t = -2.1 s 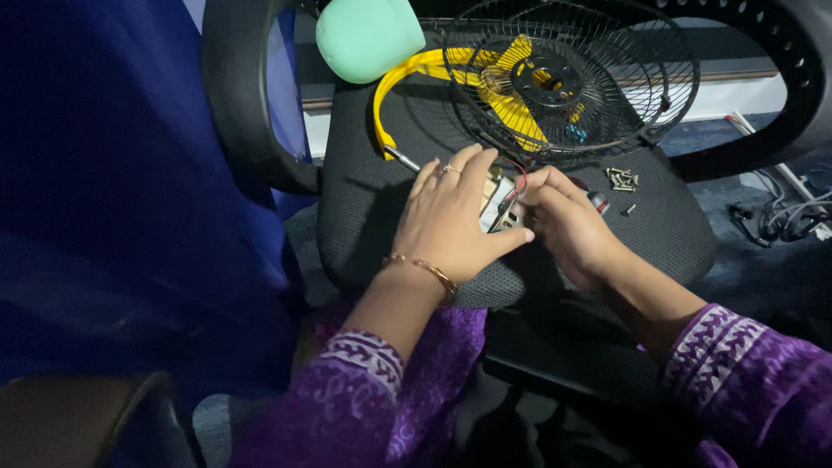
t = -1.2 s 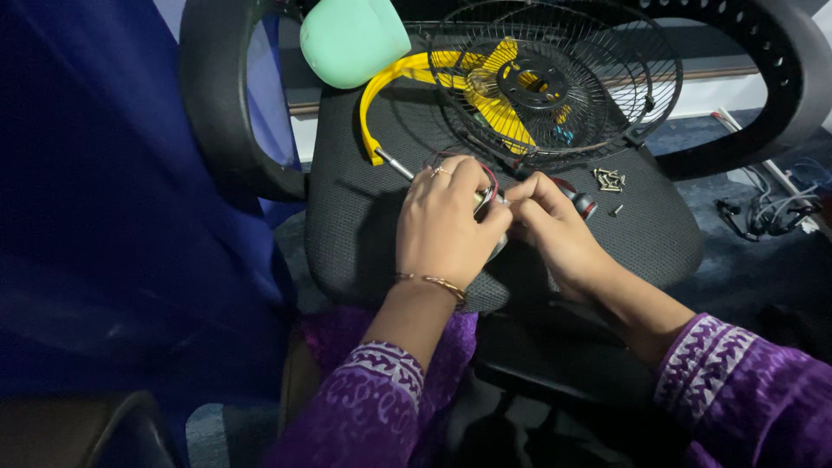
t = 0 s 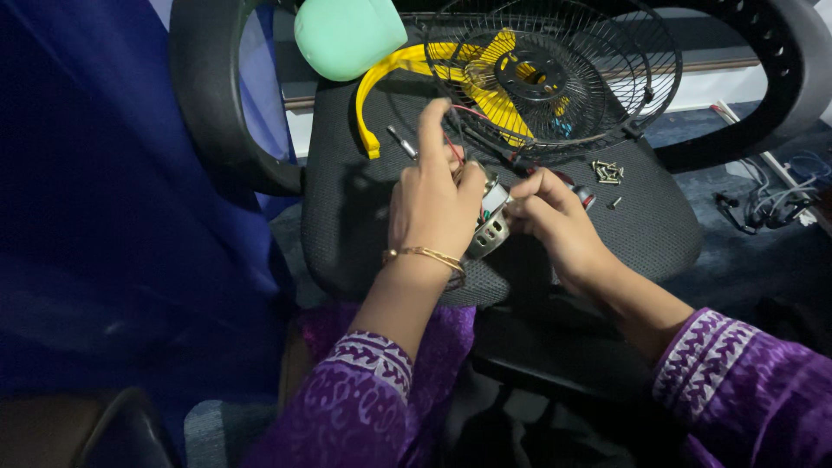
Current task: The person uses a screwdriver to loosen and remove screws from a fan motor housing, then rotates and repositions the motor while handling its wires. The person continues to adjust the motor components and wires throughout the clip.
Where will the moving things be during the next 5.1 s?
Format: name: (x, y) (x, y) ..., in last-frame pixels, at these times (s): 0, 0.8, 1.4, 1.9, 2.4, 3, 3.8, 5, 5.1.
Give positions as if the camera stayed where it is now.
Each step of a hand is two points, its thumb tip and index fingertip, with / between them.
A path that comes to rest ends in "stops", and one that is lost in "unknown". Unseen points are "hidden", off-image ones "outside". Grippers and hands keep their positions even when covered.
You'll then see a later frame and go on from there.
left hand: (471, 163)/(444, 99) (494, 206)/(479, 185) (493, 201)/(474, 177) (494, 198)/(475, 171) (496, 194)/(475, 173) (493, 198)/(478, 173) (495, 197)/(477, 169) (495, 199)/(475, 172) (496, 201)/(476, 175)
right hand: (518, 202)/(517, 198) (514, 205)/(509, 201) (499, 198)/(501, 193) (501, 198)/(502, 191) (504, 197)/(501, 191) (510, 191)/(507, 183) (512, 189)/(507, 184) (508, 183)/(500, 185) (508, 180)/(501, 183)

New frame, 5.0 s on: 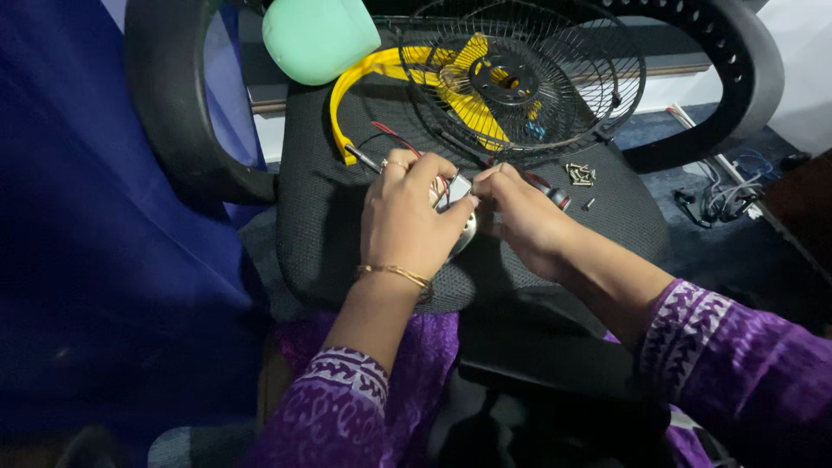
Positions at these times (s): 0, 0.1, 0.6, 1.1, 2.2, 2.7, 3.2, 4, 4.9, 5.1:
metal fan motor with shaft and wires: (449, 202) (453, 199) (451, 198) (450, 201) (447, 200) (445, 199) (447, 200) (443, 203) (441, 194) (451, 176)
left hand: (472, 202)/(451, 175) (473, 204)/(452, 178) (472, 200)/(449, 176) (472, 207)/(445, 180) (469, 205)/(444, 177) (468, 206)/(445, 178) (466, 204)/(445, 179) (421, 191)/(404, 166) (488, 237)/(390, 166) (471, 224)/(418, 140)
right hand: (483, 185)/(476, 187) (484, 182)/(477, 185) (483, 185)/(477, 187) (482, 192)/(476, 188) (485, 186)/(476, 190) (479, 185)/(475, 190) (478, 189)/(472, 196) (483, 192)/(458, 181) (486, 203)/(471, 193) (496, 166)/(490, 165)

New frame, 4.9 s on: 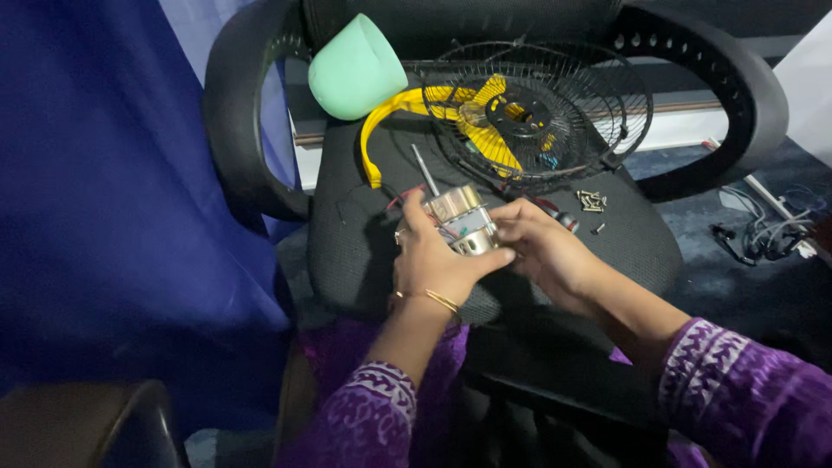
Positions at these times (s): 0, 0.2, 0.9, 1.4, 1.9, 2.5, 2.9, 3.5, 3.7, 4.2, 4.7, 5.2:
metal fan motor with shaft and wires: (462, 220) (470, 203) (469, 218) (478, 211) (479, 209) (485, 246) (482, 245) stops
left hand: (505, 260)/(415, 195) (489, 248)/(441, 172) (408, 195)/(384, 197) (474, 125)/(440, 108) (500, 249)/(452, 170) (475, 294)/(482, 211) (494, 278)/(483, 200) (492, 280)/(476, 198) (486, 271)/(475, 197) (488, 278)/(481, 201) (489, 276)/(477, 202) (497, 272)/(470, 191)
right hand: (503, 228)/(489, 220) (511, 195)/(507, 194) (493, 222)/(502, 204) (518, 221)/(517, 200) (513, 250)/(508, 207) (486, 304)/(462, 211) (474, 302)/(469, 215) (469, 305)/(475, 210) (475, 307)/(468, 204) (476, 307)/(458, 224) (467, 307)/(477, 231) (469, 303)/(481, 231)

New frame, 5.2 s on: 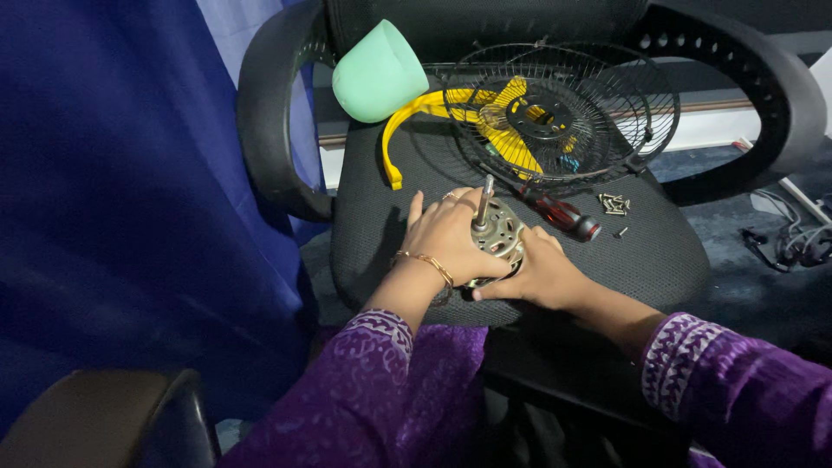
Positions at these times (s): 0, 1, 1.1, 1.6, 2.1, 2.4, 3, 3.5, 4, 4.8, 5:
left hand: (506, 269)/(482, 189) (518, 259)/(476, 185) (521, 255)/(472, 183) (477, 298)/(430, 217) (473, 276)/(434, 224) (473, 273)/(434, 225) (470, 272)/(434, 231) (472, 275)/(434, 232) (477, 277)/(433, 231) (471, 274)/(431, 228) (479, 278)/(431, 231)
right hand: (480, 300)/(494, 230) (485, 292)/(492, 223) (483, 291)/(493, 221) (517, 257)/(488, 222) (518, 235)/(490, 225) (521, 235)/(499, 234) (521, 233)/(489, 237) (525, 233)/(494, 225) (523, 241)/(492, 234) (523, 238)/(494, 229) (529, 233)/(496, 229)

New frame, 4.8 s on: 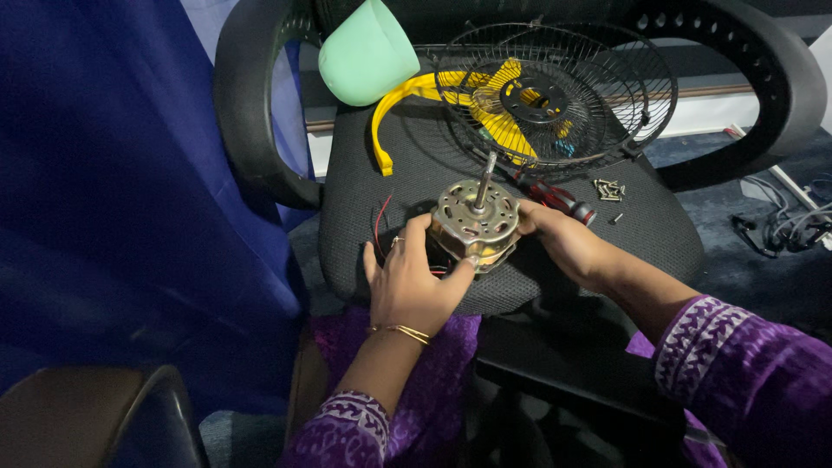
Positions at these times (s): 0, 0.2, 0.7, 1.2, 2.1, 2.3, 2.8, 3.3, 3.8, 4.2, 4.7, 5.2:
left hand: (470, 262)/(429, 215) (479, 266)/(429, 218) (479, 258)/(430, 220) (475, 261)/(430, 219) (483, 261)/(426, 211) (508, 264)/(436, 169) (492, 207)/(453, 195) (493, 221)/(453, 210) stops
right hand: (522, 225)/(491, 216) (528, 221)/(494, 216) (518, 226)/(487, 219) (524, 215)/(492, 212) (519, 221)/(489, 217) (534, 212)/(500, 206) (539, 206)/(500, 203) (525, 196)/(504, 206) stops

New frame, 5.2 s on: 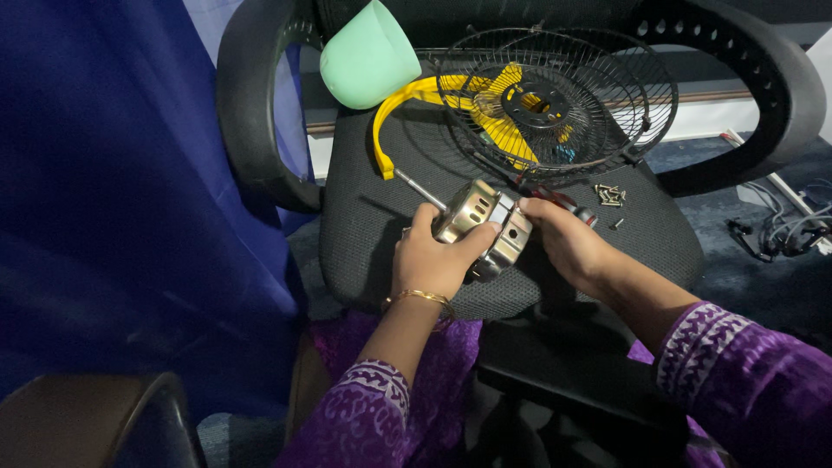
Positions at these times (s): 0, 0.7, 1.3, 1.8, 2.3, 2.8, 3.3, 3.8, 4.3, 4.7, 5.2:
right hand: (527, 203)/(505, 208) (524, 207)/(501, 214) (527, 203)/(502, 212) (526, 206)/(503, 215) (528, 206)/(506, 211) (531, 201)/(514, 208) (526, 203)/(514, 205) (537, 201)/(524, 204) (531, 201)/(520, 205) stops

